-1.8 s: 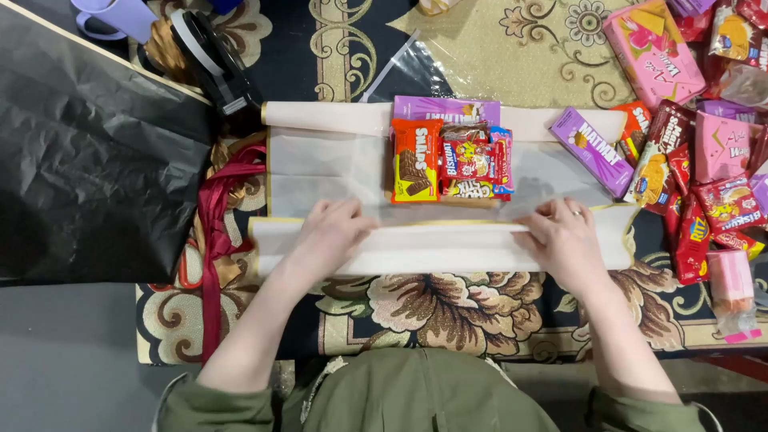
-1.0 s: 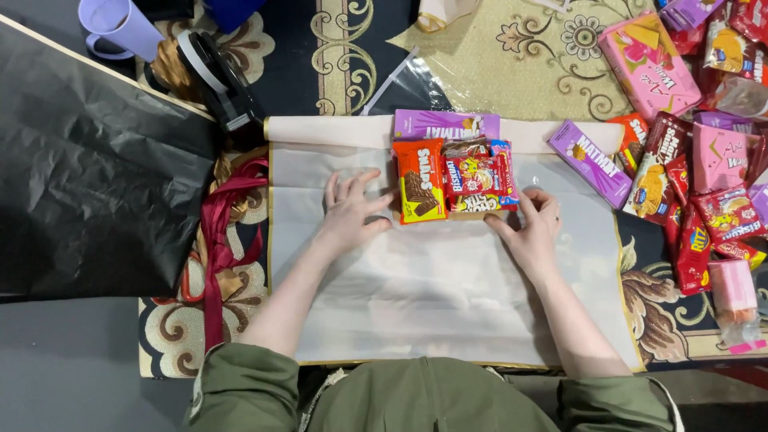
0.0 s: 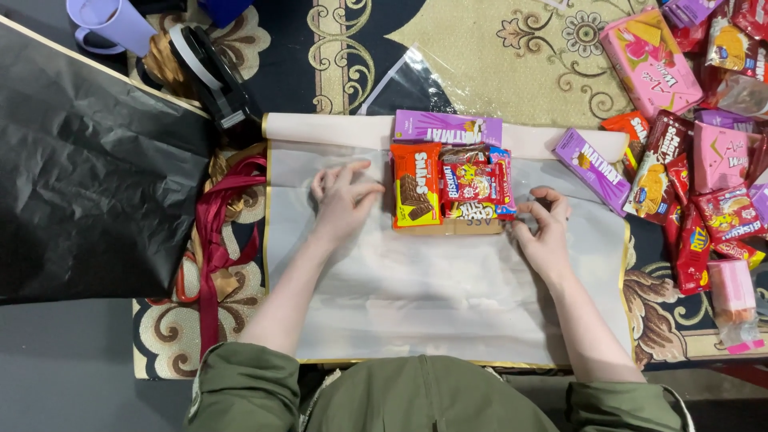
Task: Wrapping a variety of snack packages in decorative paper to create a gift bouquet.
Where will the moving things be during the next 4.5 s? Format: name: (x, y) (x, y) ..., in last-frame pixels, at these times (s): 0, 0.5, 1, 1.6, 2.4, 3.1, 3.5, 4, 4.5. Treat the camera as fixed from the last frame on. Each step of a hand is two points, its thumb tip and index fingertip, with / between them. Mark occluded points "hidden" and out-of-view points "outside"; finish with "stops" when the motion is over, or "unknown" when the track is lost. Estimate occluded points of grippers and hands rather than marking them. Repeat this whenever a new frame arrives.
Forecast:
bundle of snack packets: (451, 186) (451, 186) (456, 192) stops
purple Matmat box: (448, 128) (448, 128) (451, 139) (454, 152) stops
left hand: (377, 195)/(381, 190) (398, 123)/(397, 104) (408, 143)/(402, 134) (416, 156)/(412, 152) (425, 177)/(422, 145) (444, 231)/(447, 218) (429, 221)/(439, 202) (442, 249)/(439, 167) (436, 245)/(435, 153)
right hand: (516, 224)/(514, 214) (500, 125)/(498, 107) (511, 144)/(508, 125) (494, 156)/(493, 148) (495, 160)/(484, 143) (466, 206)/(471, 143) (466, 207)/(473, 145) (463, 207)/(467, 151) (455, 191)/(462, 146)

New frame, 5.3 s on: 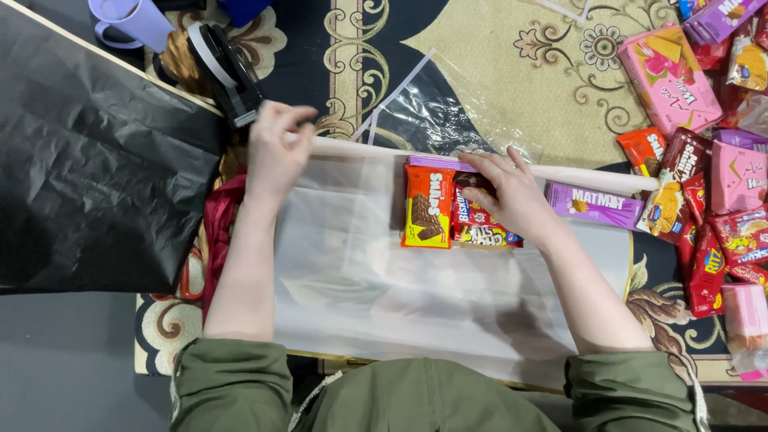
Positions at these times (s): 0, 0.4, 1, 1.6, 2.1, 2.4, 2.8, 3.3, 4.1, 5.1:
left hand: (310, 128)/(316, 115) (233, 107)/(235, 108) (243, 122)/(244, 125) (244, 129)/(249, 133) (323, 139)/(331, 137) (457, 196)/(469, 153) (453, 194)/(466, 158) (456, 194)/(460, 159) (453, 194)/(469, 160) (455, 195)/(464, 185)
right hand: (460, 193)/(460, 156) (458, 193)/(459, 156) (458, 194)/(459, 157) (458, 195)/(461, 157) (458, 196)/(461, 151) (459, 197)/(472, 140) (471, 164)/(473, 148) (497, 154)/(499, 152) (477, 171)/(478, 167) (478, 175)/(479, 166)

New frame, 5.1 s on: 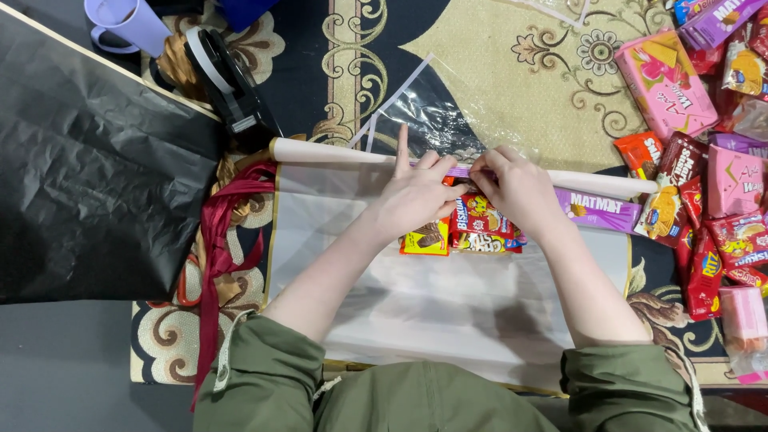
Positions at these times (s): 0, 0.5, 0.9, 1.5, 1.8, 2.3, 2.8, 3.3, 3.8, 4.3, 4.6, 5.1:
purple Matmat box: (594, 210) (594, 210) (594, 210) (594, 210) (594, 210) (594, 210) (614, 225) (681, 217) (675, 228) (677, 248) stops
left hand: (454, 200)/(463, 190) (454, 201)/(464, 190) (457, 202)/(465, 187) (474, 207)/(468, 188) (479, 212)/(469, 188) (478, 212)/(470, 189) (478, 217)/(475, 189) (477, 220)/(472, 190) (454, 233)/(458, 209) (402, 278)/(405, 263) (395, 315)/(404, 287) (367, 318)/(393, 305)
right hand: (477, 180)/(478, 171) (475, 177)/(475, 164) (477, 186)/(478, 161) (503, 188)/(485, 188) (510, 191)/(488, 191) (548, 217)/(532, 206) (601, 232)/(633, 218) (659, 209)/(704, 219) (647, 225)/(687, 209) (534, 279)/(537, 260) (474, 397)/(459, 355) (492, 327)/(492, 323)

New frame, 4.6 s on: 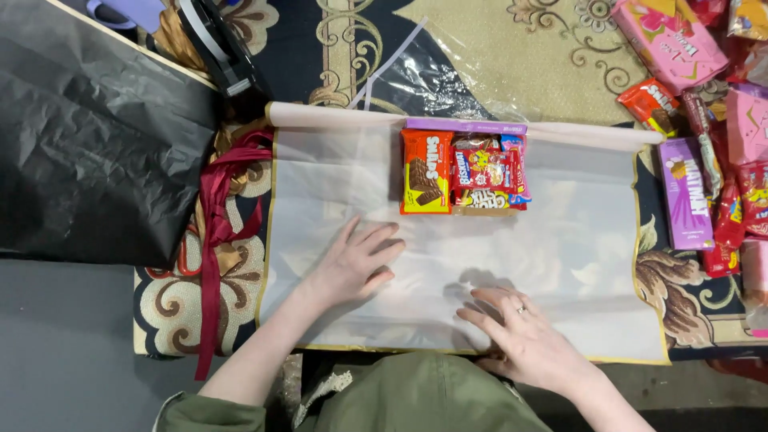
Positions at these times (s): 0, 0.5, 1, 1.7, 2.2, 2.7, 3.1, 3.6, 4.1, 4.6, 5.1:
white wrapping paper with gold edge: (454, 234) (454, 218) (455, 208) (452, 204) (456, 196) stops
left hand: (396, 276)/(404, 246) (367, 277)/(392, 257) (409, 259)/(404, 230) (408, 259)/(399, 225) (403, 255)/(395, 217) (384, 247)/(377, 209) (382, 236)/(375, 198) (220, 90)/(226, 86) (220, 71)/(229, 77) (248, 113)/(253, 115) (369, 179)/(369, 176)
right hand: (480, 357)/(463, 312) (495, 278)/(495, 274) (487, 234)/(497, 227) (526, 230)/(539, 206) (522, 234)/(530, 212) (510, 251)/(517, 210) stops

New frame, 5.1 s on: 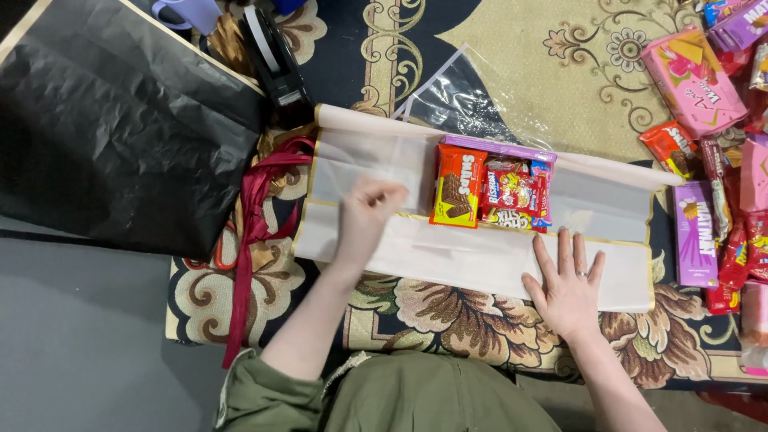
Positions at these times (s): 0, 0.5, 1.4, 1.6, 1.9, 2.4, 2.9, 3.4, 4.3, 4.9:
left hand: (407, 199)/(408, 196) (419, 223)/(416, 223) (419, 226)/(393, 206) (419, 226)/(392, 206) (420, 223)/(390, 204) (411, 214)/(409, 205) (278, 93)/(287, 102) (288, 97)/(285, 120) (515, 267)/(525, 264) (530, 275)/(548, 250)
right hand: (523, 277)/(536, 239) (524, 279)/(536, 240) (527, 279)/(542, 240) (566, 271)/(584, 235) (566, 274)/(586, 238) (565, 273)/(586, 237) (568, 275)/(586, 239) (568, 274)/(586, 238) (564, 275)/(587, 237) (541, 262)/(546, 256)

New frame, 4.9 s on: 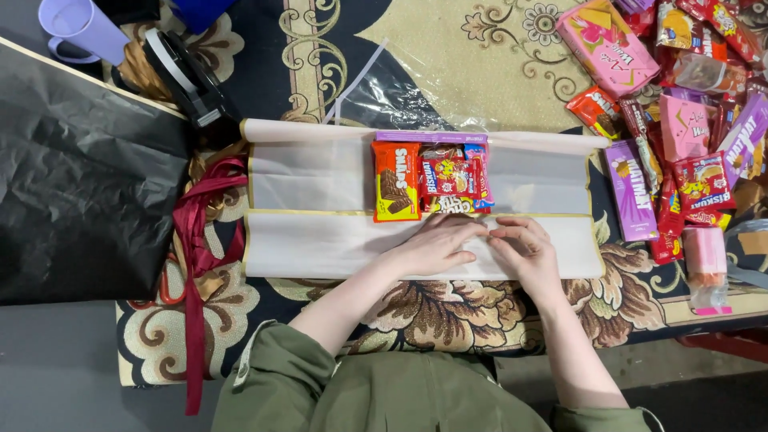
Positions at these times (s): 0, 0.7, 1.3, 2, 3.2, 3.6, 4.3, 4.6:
purple Matmat box: (631, 191) (631, 191) (631, 191) (631, 191) (631, 191) (629, 184) (649, 177) (487, 229)
left hand: (475, 257)/(490, 229) (470, 258)/(484, 239) (468, 259)/(483, 240) (466, 253)/(479, 239) (347, 229)/(355, 222) (358, 255)/(366, 240) (378, 267)/(372, 260) (383, 248)/(375, 251)
right hand: (487, 242)/(490, 235) (493, 221)/(496, 220) (488, 216)/(495, 217) (504, 209)/(511, 209) (500, 223)/(507, 216) (594, 199)/(592, 190) (670, 209)/(677, 202) (513, 242)/(514, 224)

